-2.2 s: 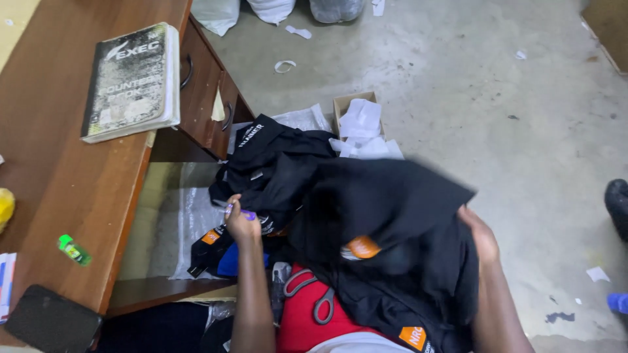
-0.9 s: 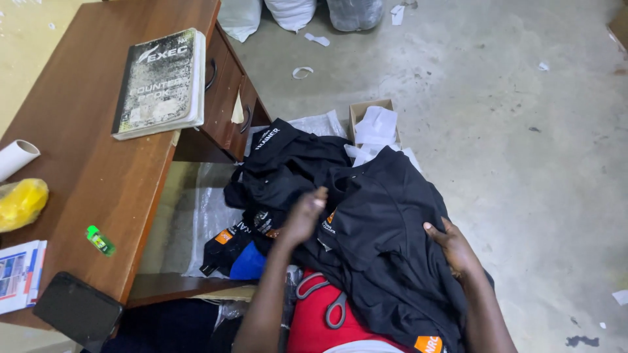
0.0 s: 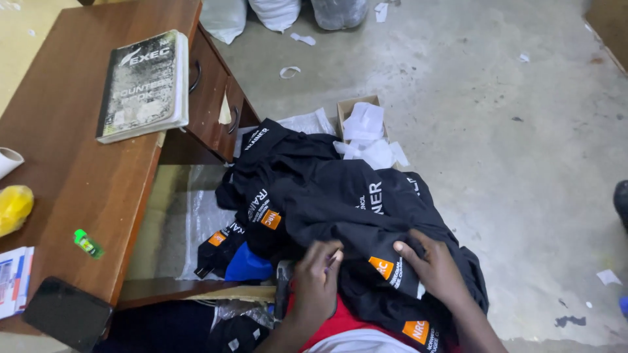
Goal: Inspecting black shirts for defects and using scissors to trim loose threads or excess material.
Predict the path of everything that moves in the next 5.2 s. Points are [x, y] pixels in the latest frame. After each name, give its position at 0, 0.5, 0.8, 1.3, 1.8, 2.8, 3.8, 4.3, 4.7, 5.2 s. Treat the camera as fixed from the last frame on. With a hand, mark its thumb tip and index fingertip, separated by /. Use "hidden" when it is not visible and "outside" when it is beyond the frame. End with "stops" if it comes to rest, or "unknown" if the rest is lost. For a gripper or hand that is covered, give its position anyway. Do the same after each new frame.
purple thread snips: hidden hidden [356, 251] [338, 257] [353, 237] [363, 261] hidden hidden hidden [362, 276]
left hand: [340, 260]/[342, 247] [341, 230]/[339, 231] [352, 247]/[353, 246] [355, 249]/[362, 240] [362, 231]/[354, 217] [376, 264]/[374, 247] [376, 264]/[378, 256] [379, 262]/[379, 250] [375, 262]/[378, 252] [382, 280]/[379, 258]
right hand: [399, 248]/[406, 243] [426, 235]/[424, 234] [388, 280]/[411, 281] [394, 266]/[388, 247] [384, 251]/[379, 242] [396, 256]/[388, 253] [399, 252]/[392, 254] [396, 256]/[389, 254] [396, 257]/[389, 254] [398, 263]/[393, 252]

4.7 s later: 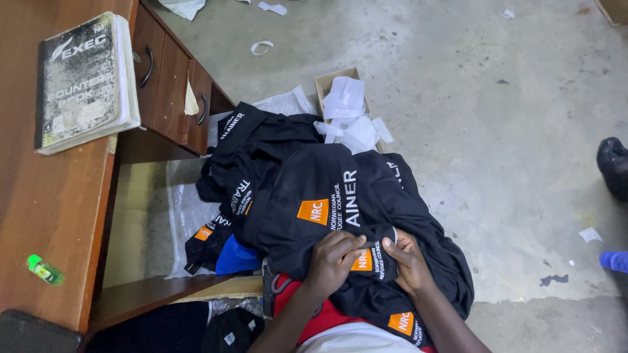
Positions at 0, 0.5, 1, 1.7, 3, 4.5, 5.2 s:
left hand: [361, 251]/[363, 241] [368, 271]/[364, 248] [371, 272]/[367, 253] [374, 270]/[373, 255] [365, 277]/[360, 256] [360, 264]/[348, 245] [352, 268]/[345, 256]
right hand: [384, 243]/[376, 240] [385, 249]/[380, 237] [384, 237]/[381, 234] [381, 240]/[378, 239] [380, 251]/[380, 242] [373, 258]/[371, 239] [362, 271]/[361, 252]

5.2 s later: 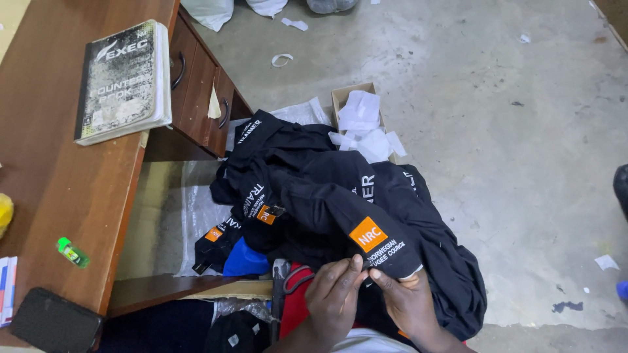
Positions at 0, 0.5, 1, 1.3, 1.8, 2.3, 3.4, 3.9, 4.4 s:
black shirt with orange logos: [345, 216] [345, 217] [348, 215] [349, 215] [347, 216] [349, 213] [347, 208] [343, 220] [332, 214]
green lighter: [73, 252] [73, 252] [73, 252] [73, 252] [73, 252] [73, 252] [73, 252] [73, 252] [160, 255]
left hand: [365, 271]/[360, 257] [367, 275]/[361, 255] [368, 273]/[363, 253] [367, 274]/[362, 254] [368, 271]/[363, 254] [370, 277]/[364, 256] [374, 309]/[385, 293] [364, 336]/[367, 330] [71, 225]/[41, 234]
right hand: [374, 276]/[374, 257] [374, 274]/[369, 263] [380, 273]/[375, 264] [377, 271]/[374, 264] [377, 270]/[376, 263] [379, 270]/[379, 256] [396, 248]/[400, 226] [393, 262]/[396, 237] [371, 270]/[378, 261]

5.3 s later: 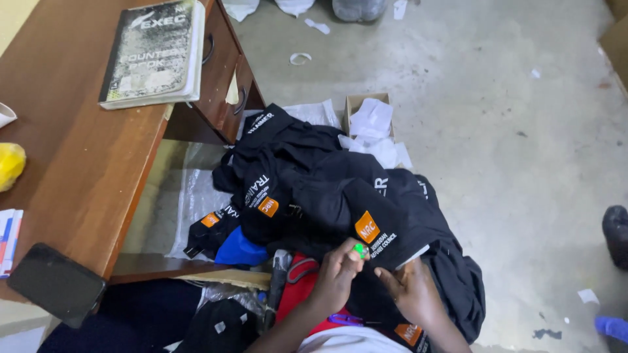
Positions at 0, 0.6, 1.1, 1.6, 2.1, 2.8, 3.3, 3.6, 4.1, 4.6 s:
green lighter: [360, 252] [359, 259] [363, 259] [361, 262] [352, 250] [369, 288] [165, 203] [83, 205] [103, 215] [103, 215]
left hand: [357, 251]/[368, 260] [352, 246]/[357, 271] [357, 250]/[360, 271] [353, 247]/[358, 271] [344, 241]/[348, 263] [364, 299]/[375, 302] [182, 211]/[151, 194] [108, 213]/[80, 204] [372, 260]/[379, 234] [353, 235]/[369, 223]
right hand: [380, 274]/[392, 262] [376, 274]/[380, 263] [377, 275]/[379, 262] [374, 280]/[374, 248] [373, 283]/[373, 261] [387, 282]/[383, 254] [386, 288]/[384, 264] [396, 265]/[401, 253] [411, 253]/[388, 250] [410, 240]/[382, 231]

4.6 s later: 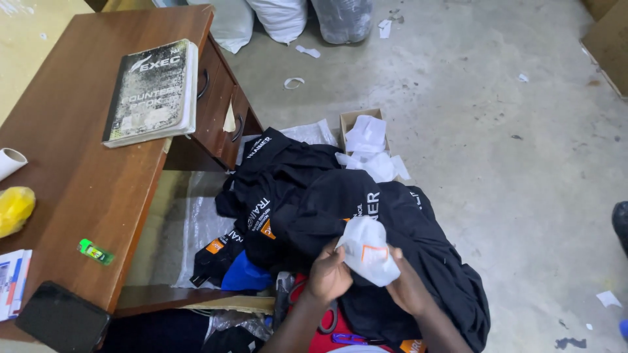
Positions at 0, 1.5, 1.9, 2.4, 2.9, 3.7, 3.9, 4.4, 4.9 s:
grey-handled scissors: [316, 306] [316, 306] [316, 306] [316, 306] [316, 306] [316, 306] [316, 306] [316, 306] [304, 300]
left hand: [342, 250]/[357, 238] [330, 249]/[335, 240] [336, 257]/[338, 241] [373, 248]/[369, 232] [375, 266]/[383, 251] [367, 250]/[356, 217] [352, 230]/[345, 230] [380, 321]/[377, 305] [328, 332]/[327, 319]
right hand: [399, 251]/[372, 244] [434, 278]/[435, 279] [405, 266]/[419, 228] [395, 263]/[395, 253] [395, 252]/[395, 243] [409, 258]/[411, 251] [411, 217]/[427, 208] [376, 271]/[380, 294] [377, 249]/[385, 275]

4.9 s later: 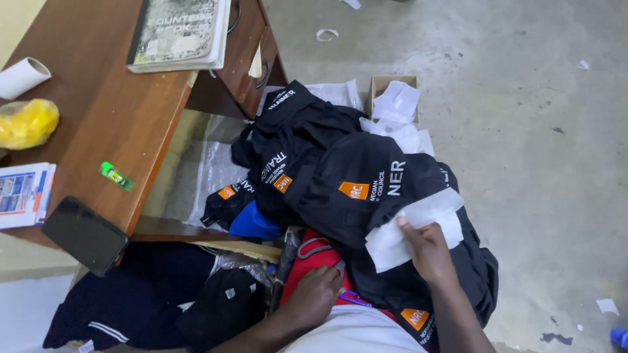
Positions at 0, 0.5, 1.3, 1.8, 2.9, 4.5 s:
grey-handled scissors: [328, 258] [334, 269] [297, 276] [312, 274] [332, 306] hidden
left hand: [340, 292]/[340, 281] [334, 272]/[326, 249] [263, 297]/[261, 281] [302, 303]/[295, 292] [323, 305]/[316, 300] unknown
right hand: [403, 221]/[408, 247] [413, 231]/[414, 258] [406, 232]/[407, 256] [375, 250]/[382, 270] [396, 240]/[392, 240] [383, 263]/[383, 265]

